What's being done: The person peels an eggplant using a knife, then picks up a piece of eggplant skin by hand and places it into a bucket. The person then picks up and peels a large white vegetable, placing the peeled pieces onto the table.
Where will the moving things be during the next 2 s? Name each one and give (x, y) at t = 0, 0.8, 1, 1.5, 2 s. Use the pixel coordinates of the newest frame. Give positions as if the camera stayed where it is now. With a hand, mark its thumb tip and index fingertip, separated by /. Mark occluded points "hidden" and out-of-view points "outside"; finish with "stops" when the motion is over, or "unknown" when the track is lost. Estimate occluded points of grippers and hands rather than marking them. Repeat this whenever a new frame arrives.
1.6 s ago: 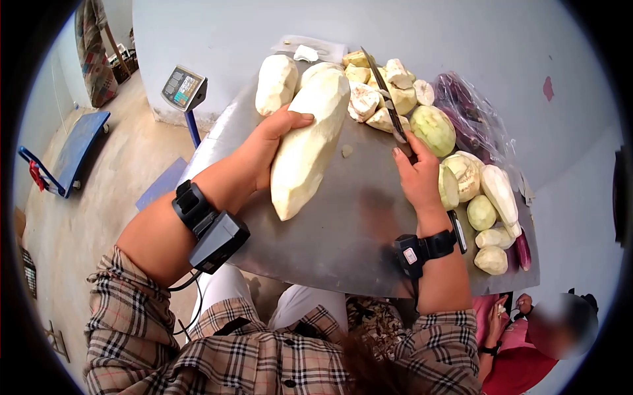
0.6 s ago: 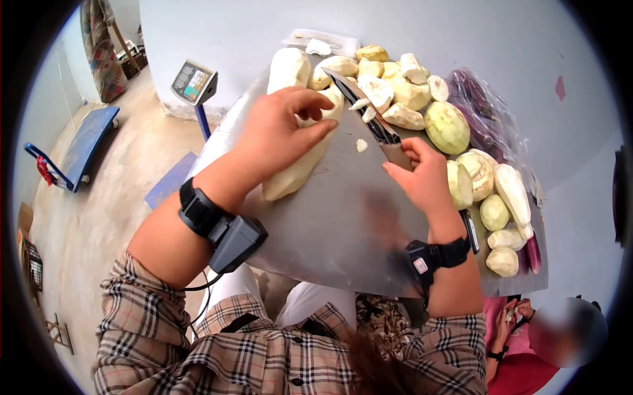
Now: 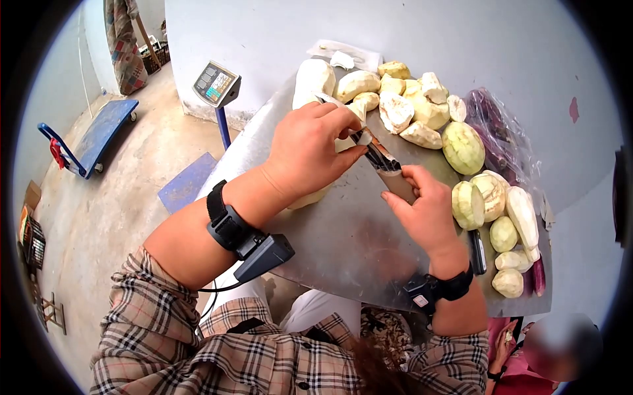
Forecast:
kitchen knife with brown handle: (378, 156) (377, 156) (376, 157) (403, 148) (388, 140)
left hand: (356, 149)/(355, 129) (348, 142)/(347, 139) (347, 143)/(346, 140) (344, 136)/(339, 135) (346, 142)/(342, 138)
right hand: (386, 195)/(400, 174) (385, 195)/(400, 173) (384, 196)/(398, 174) (413, 187)/(425, 172) (402, 175)/(396, 155)

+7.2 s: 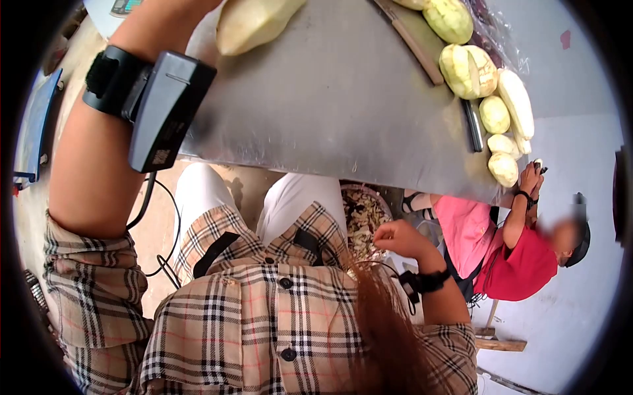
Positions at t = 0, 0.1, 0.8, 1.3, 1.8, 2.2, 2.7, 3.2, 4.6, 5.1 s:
large long peeled white eggplant: hidden (265, 12) outside outside outside outside outside outside outside outside
kitchen knife with brown handle: (404, 33) (404, 33) (394, 21) outside outside outside outside outside outside outside

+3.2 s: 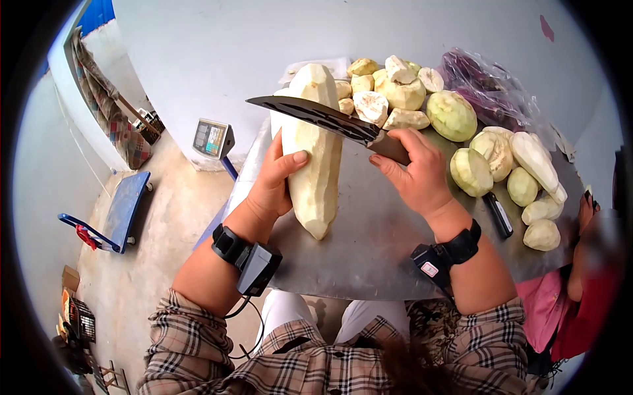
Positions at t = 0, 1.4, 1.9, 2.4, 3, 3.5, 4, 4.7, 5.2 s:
large long peeled white eggplant: (315, 153) (324, 147) (330, 149) (331, 149) (319, 147) (286, 145) (286, 143) (290, 142) (294, 138)
kitchen knife with brown handle: (344, 125) (348, 108) (339, 118) (354, 107) (399, 81) (402, 87) (410, 117) hidden hidden
thin white eggplant shaving: hidden hidden hidden (353, 96) (390, 67) hidden hidden hidden hidden
left hand: (307, 153)/(313, 121) (344, 168)/(317, 107) (349, 173)/(326, 113) (348, 173)/(322, 108) (330, 161)/(314, 113) (281, 119)/(282, 116) (281, 121)/(275, 116) (280, 122)/(271, 118) (284, 121)/(270, 119)
right hand: (370, 159)/(390, 141) (382, 146)/(405, 135) (376, 153)/(402, 134) (386, 143)/(411, 131) (411, 121)/(424, 123) (416, 120)/(418, 132) (434, 162)/(436, 152) (431, 211)/(434, 196) (427, 224)/(428, 204)

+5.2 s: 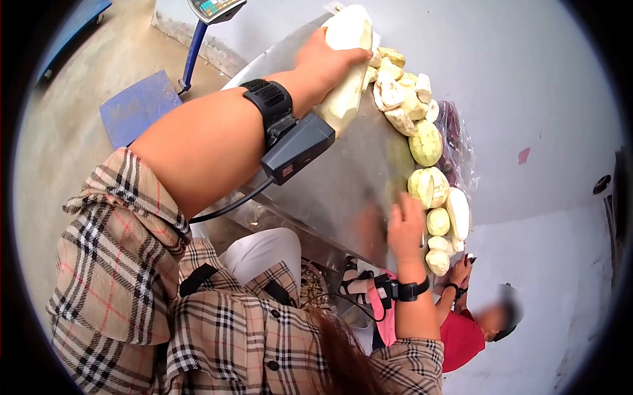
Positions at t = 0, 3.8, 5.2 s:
large long peeled white eggplant: (347, 69) (319, 109) (386, 52)
kitchen knife with brown handle: hidden (387, 193) (468, 142)
left hand: (364, 55)/(336, 35) (377, 67)/(359, 55) (403, 109)/(427, 40)
right hand: (390, 208)/(398, 194) (400, 243)/(406, 233) (439, 149)/(432, 149)

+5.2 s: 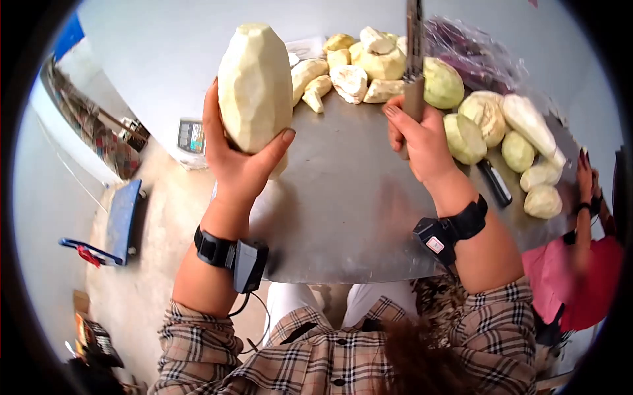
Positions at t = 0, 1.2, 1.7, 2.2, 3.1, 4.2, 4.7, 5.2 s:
large long peeled white eggplant: (256, 97) (327, 164) (327, 164) (327, 164) (339, 164) (277, 80) (262, 79) (259, 103)
kitchen knife with brown handle: (414, 59) (383, 76) (384, 79) (385, 78) (380, 72) (399, 53) (356, 62) (355, 61)
left hand: (291, 132)/(224, 79) (482, 347)/(501, 324) (510, 361)/(519, 338) (535, 359)/(533, 337) (329, 184)/(344, 126) (292, 116)/(256, 74) (282, 111)/(235, 80) (232, 97)/(260, 85)
right hand: (387, 107)/(386, 112) (373, 119)/(375, 120) (373, 119)/(375, 122) (376, 119)/(375, 120) (375, 122)/(377, 123) (386, 107)/(380, 103) (375, 121)/(372, 119) (374, 118)/(370, 112)

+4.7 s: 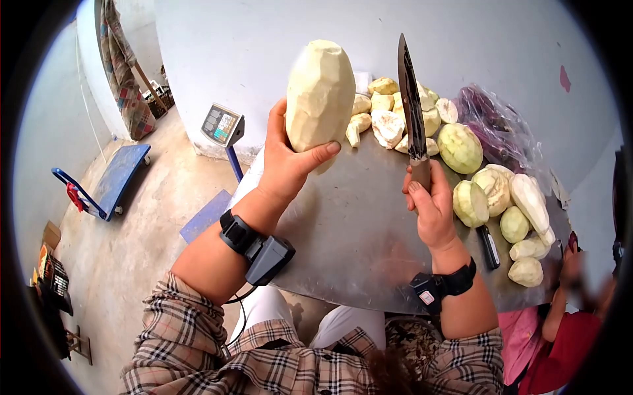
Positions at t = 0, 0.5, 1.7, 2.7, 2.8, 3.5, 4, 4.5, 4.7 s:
large long peeled white eggplant: (320, 103) (310, 124) (314, 128) (327, 136) (328, 139) (336, 155) (335, 172) (328, 152) (330, 147)
kitchen knife with brown handle: (414, 123) (411, 119) (361, 206) (361, 206) (361, 206) (369, 190) (419, 141) (406, 127) (406, 129)
left hand: (340, 145)/(298, 95) (298, 114)/(318, 108) (286, 115)/(310, 106) (308, 124)/(322, 114) (309, 124)/(326, 115) (332, 137)/(333, 125) (338, 148)/(336, 139) (324, 132)/(332, 123) (333, 140)/(331, 114)
right hand: (412, 178)/(408, 173) (409, 173)/(405, 165) (421, 203)/(427, 204) unknown

